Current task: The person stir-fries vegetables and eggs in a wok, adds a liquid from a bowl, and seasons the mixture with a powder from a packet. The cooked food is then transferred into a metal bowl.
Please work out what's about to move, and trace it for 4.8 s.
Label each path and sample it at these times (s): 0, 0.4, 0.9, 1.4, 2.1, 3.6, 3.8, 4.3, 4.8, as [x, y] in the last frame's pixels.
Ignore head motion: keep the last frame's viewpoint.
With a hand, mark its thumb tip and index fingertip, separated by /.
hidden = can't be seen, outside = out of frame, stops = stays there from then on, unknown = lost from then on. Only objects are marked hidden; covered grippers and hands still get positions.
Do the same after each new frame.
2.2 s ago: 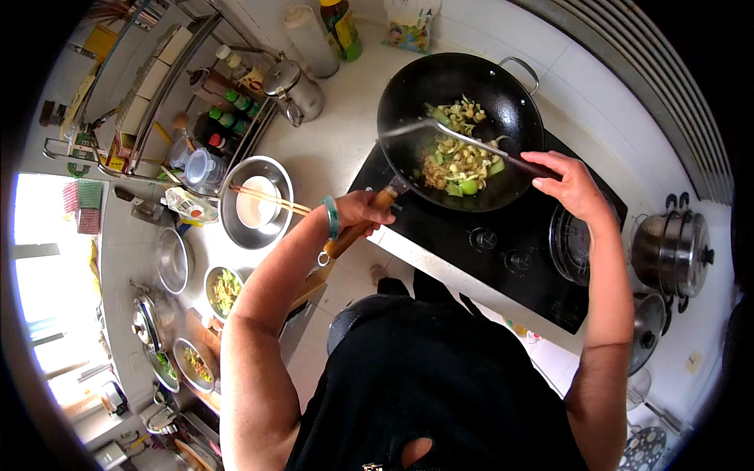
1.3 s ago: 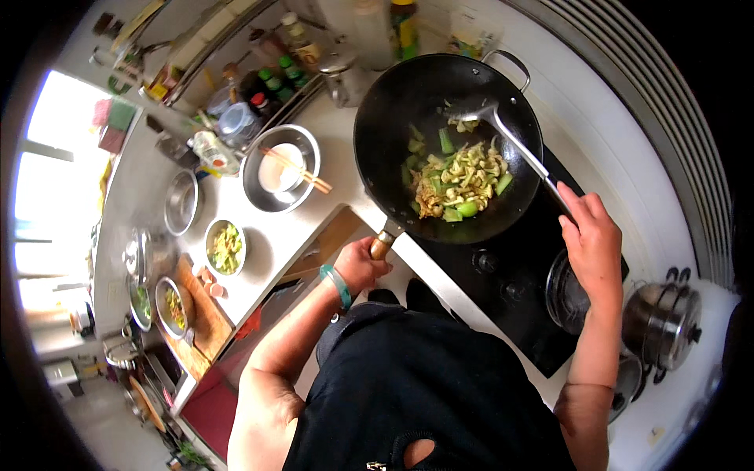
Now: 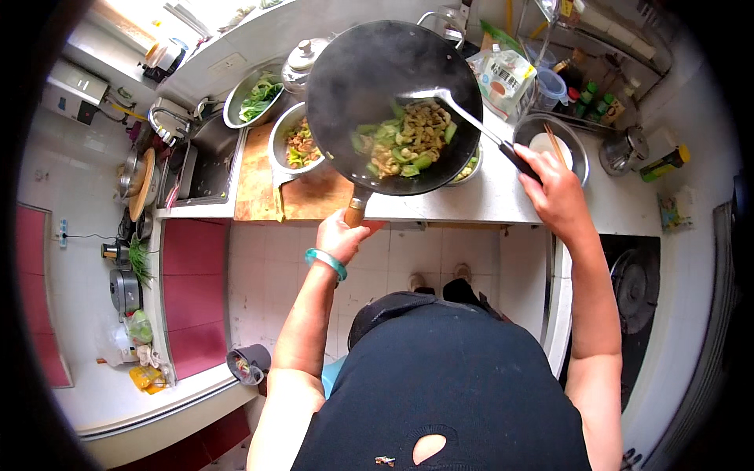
black wok with wooden handle: [394, 108] [387, 98] [393, 89] [397, 89] [392, 87] [407, 83] stops
metal spatula with dark handle: [477, 125] [479, 127] [498, 146] [497, 146] [506, 168] [457, 111] [447, 138] [488, 133] [496, 164]
left hand: [365, 229]/[362, 217] [366, 214]/[361, 202] [371, 200]/[359, 196] [370, 199]/[361, 193] [370, 195]/[359, 191] [379, 195]/[369, 188] [380, 193]/[369, 186] [375, 193]/[363, 190] [376, 188]/[364, 183]
right hand: [525, 175]/[520, 149] [525, 164]/[516, 144] [546, 183]/[536, 161] [547, 190]/[534, 163] [550, 218]/[541, 190] [490, 163]/[488, 139] [493, 182]/[481, 154] [538, 175]/[524, 149] [536, 214]/[530, 188]

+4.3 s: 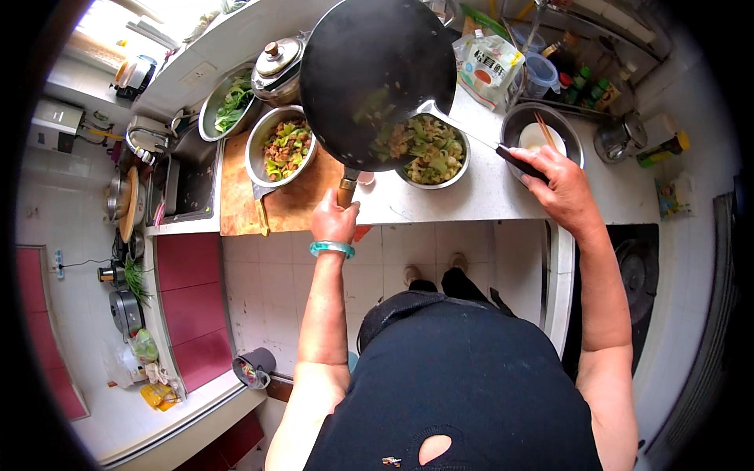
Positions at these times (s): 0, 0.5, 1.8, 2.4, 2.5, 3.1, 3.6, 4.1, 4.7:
black wok with wooden handle: [378, 82] [381, 81] [366, 71] [374, 76] [378, 75] [374, 75] [382, 73] [375, 69] [366, 68]
metal spatula with dark handle: [474, 134] [484, 167] [425, 106] [444, 141] [454, 147] [498, 159] [478, 122] [489, 166] [480, 164]
left hand: [357, 203]/[344, 200] [357, 197]/[344, 193] [350, 198]/[340, 191] [358, 199]/[347, 195] [358, 199]/[347, 194] [353, 194]/[339, 191] [357, 196]/[342, 194] [350, 188]/[336, 186] [340, 188]/[326, 186]
right hand: [530, 179]/[515, 151] [528, 219]/[522, 192] [480, 152]/[469, 125] [500, 180]/[483, 153] [511, 184]/[495, 160] [551, 205]/[540, 179] [507, 164]/[501, 138] [532, 213]/[524, 187] [525, 210]/[514, 186]

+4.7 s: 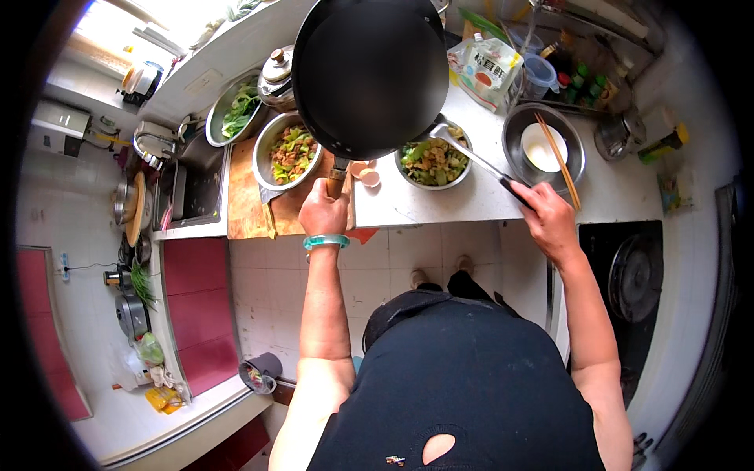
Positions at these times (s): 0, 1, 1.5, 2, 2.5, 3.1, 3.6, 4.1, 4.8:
black wok with wooden handle: [370, 73] [399, 126] [642, 234] [687, 290] [669, 281] [646, 264] [646, 264] [646, 264] hidden
metal spatula with dark handle: [482, 164] [489, 181] [598, 256] [648, 297] [645, 291] [642, 293] hidden hidden hidden
left hand: [346, 190]/[333, 188] [374, 251]/[369, 236] [501, 287]/[498, 273] [595, 305]/[595, 293] [599, 309]/[594, 299] [515, 263]/[509, 259] [359, 253]/[364, 251] [342, 266]/[336, 263] [382, 187]/[364, 165]
right hand: [527, 208]/[515, 184] [521, 255]/[511, 230] [576, 318]/[589, 280] [626, 328]/[631, 311] [630, 330]/[637, 317] [645, 327]/[662, 320] [463, 215]/[453, 206] [378, 156]/[370, 150] [365, 144]/[364, 129]

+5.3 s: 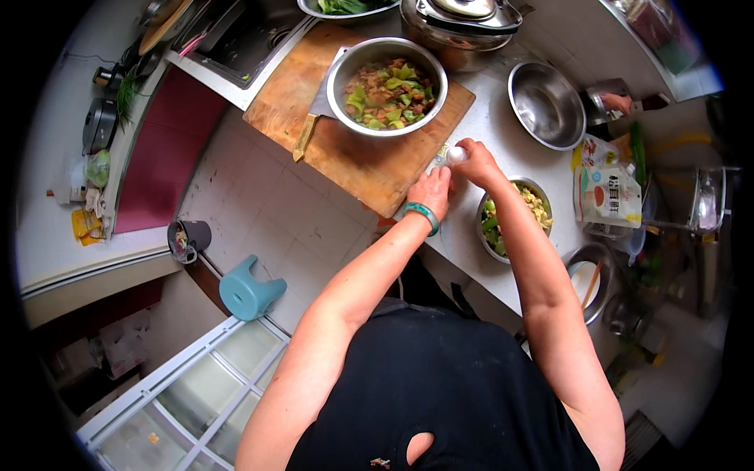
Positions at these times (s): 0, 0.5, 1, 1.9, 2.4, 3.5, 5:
brown eggshell halves: [438, 172] [366, 206] [196, 262] [135, 264] [130, 271] hidden hidden
white eggshell: [456, 154] [414, 193] [206, 224] [129, 234] [145, 256] hidden hidden
left hand: [443, 196]/[444, 180] [383, 216]/[361, 196] [203, 258]/[194, 257] [136, 258]/[135, 270] [137, 292]/[140, 303] [170, 420]/[172, 423] [137, 426]/[138, 428]
right hand: [452, 164]/[457, 145] [415, 205]/[411, 183] [209, 234]/[202, 218] [122, 240]/[126, 235] [138, 235]/[143, 231] [123, 360]/[124, 362] [128, 398]/[129, 400]

